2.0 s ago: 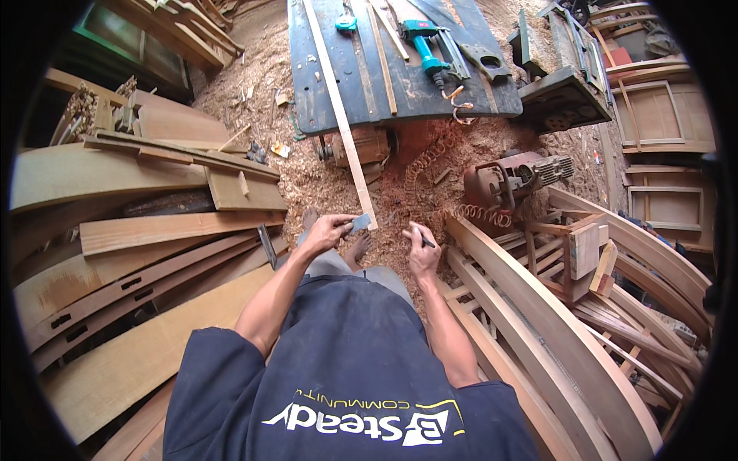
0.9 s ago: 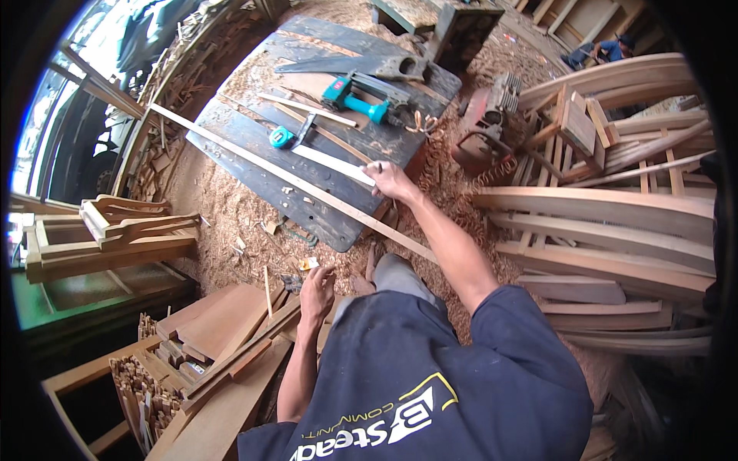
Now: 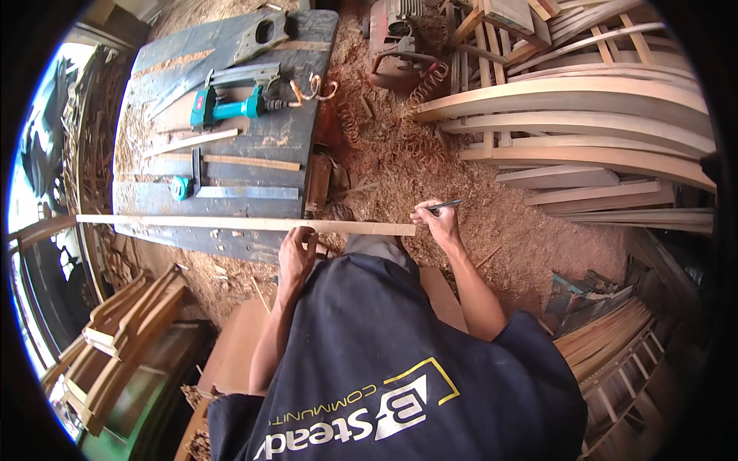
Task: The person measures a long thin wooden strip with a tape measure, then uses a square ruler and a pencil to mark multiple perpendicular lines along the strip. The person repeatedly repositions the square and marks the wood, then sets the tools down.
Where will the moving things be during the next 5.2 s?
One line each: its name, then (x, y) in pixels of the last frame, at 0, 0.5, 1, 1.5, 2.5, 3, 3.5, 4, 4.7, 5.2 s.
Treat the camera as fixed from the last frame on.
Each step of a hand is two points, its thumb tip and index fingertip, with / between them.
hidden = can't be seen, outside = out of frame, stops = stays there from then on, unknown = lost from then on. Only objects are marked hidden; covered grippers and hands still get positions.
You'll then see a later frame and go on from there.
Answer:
long thin wooden strip: (236, 222) (238, 225) (259, 220) (277, 220) stops
dark pencil: (439, 206) (449, 230) (397, 269) (408, 255) (400, 253) (400, 254) (403, 252) (395, 251) (402, 251) (403, 250)
left hand: (316, 234)/(311, 232) (274, 205)/(275, 194) stops
right hand: (420, 207)/(417, 206) (437, 214)/(439, 213) (404, 258)/(404, 251) (416, 241)/(419, 235) (409, 240)/(411, 235) (409, 238)/(411, 233) (410, 235)/(410, 232) (401, 233)/(403, 231) (408, 234)/(410, 232) (410, 234)/(413, 233)

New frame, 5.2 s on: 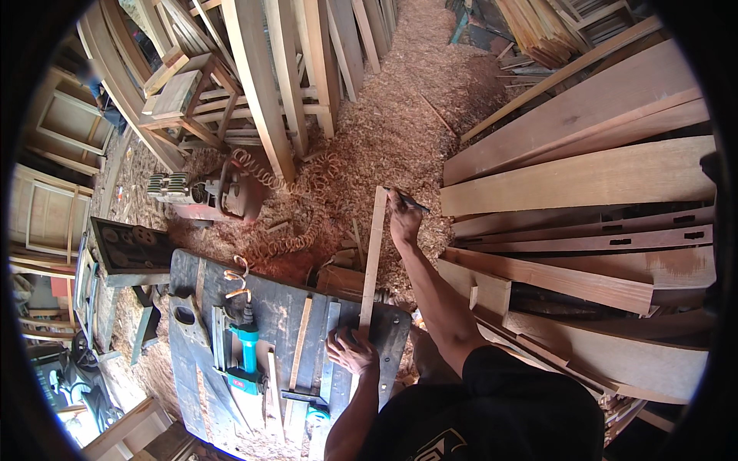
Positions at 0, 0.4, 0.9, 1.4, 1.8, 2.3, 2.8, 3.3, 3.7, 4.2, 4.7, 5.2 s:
long thin wooden strip: (364, 325) (364, 325) (363, 323) (363, 328) (360, 353) (361, 355) (360, 365) (359, 372) (357, 369) (353, 382) (351, 405) (350, 432)
dark pencil: (408, 201) (408, 199) (405, 217) (403, 238) (400, 247) (403, 233) (402, 248) (390, 292) (386, 325) (373, 366) (373, 398) (373, 419)
right hand: (391, 193)/(390, 190) (391, 193)/(390, 192) (391, 209)/(388, 206) (384, 232)/(384, 230) (381, 242)/(381, 243) (385, 229)/(383, 232) (385, 247)/(383, 250) (377, 288)/(375, 290) (371, 323)/(369, 323) (364, 368)/(364, 363) (357, 399)/(359, 396) (357, 421)/(360, 414)

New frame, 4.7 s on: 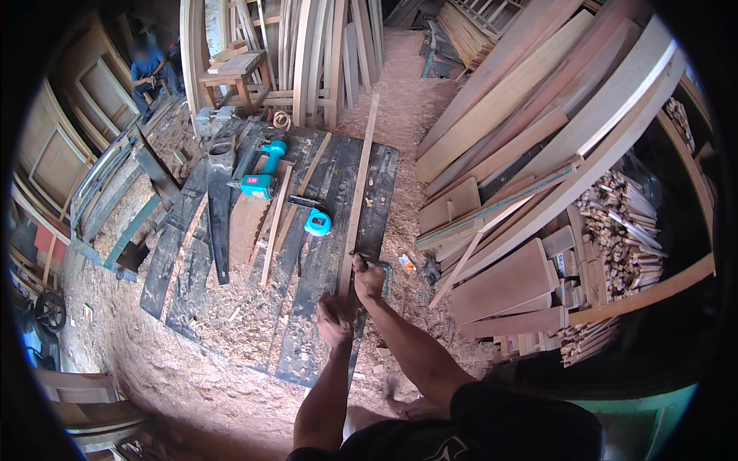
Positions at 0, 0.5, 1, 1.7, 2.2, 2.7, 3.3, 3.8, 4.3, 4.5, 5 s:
long thin wooden strip: (347, 265) (342, 324) (343, 334) (340, 342) (338, 349) (337, 361) (341, 373) (347, 376) (349, 340) stops
dark pencil: (370, 260) (378, 264) (384, 253) (374, 296) (366, 334) (359, 371) (367, 426) outside outside (377, 459) (425, 408)
left hand: (335, 302)/(330, 294) (309, 393)/(307, 387) outside outside/(328, 457) outside/(330, 456) outside/(326, 449) (333, 457)/(338, 451) (343, 453)/(345, 444) outside outside outside
right hand: (354, 255)/(355, 264) (353, 282)/(356, 285) (359, 275)/(357, 282) (347, 336)/(350, 337) (342, 383)/(344, 384) (339, 429)/(342, 424) outside outside outside outside outside

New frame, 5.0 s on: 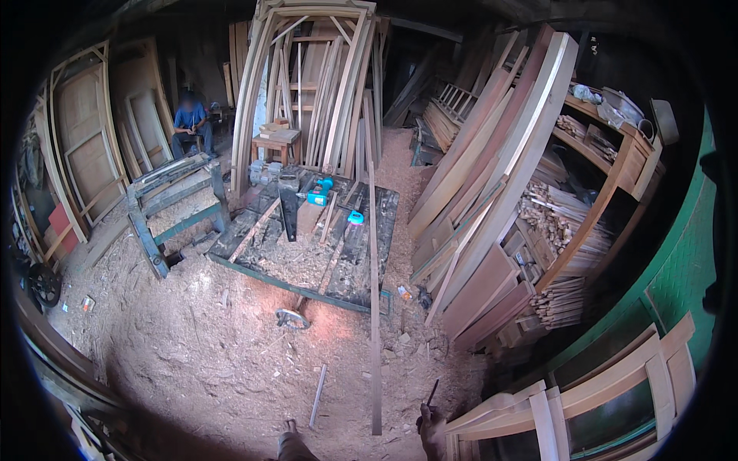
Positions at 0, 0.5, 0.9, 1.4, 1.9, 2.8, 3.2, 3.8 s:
long thin wooden strip: (375, 282) (375, 282) (375, 282) (379, 258) (332, 183) (237, 217) (266, 235) (269, 237)
dark pencil: (432, 394) (361, 296) (363, 273) stops
left hand: (303, 437)/(302, 443) (246, 411)/(248, 418) (238, 407)/(240, 415) (278, 408)/(278, 413) (271, 403)/(271, 401) (176, 402)/(177, 403) (197, 355)/(200, 355) (232, 354)/(234, 356)
right hand: (421, 407)/(418, 413) (330, 287)/(339, 292) (331, 346)/(343, 339) (379, 380)/(377, 379) (379, 347)/(387, 347) (308, 263)/(314, 259) (348, 283)/(353, 279) (329, 240)/(332, 236)

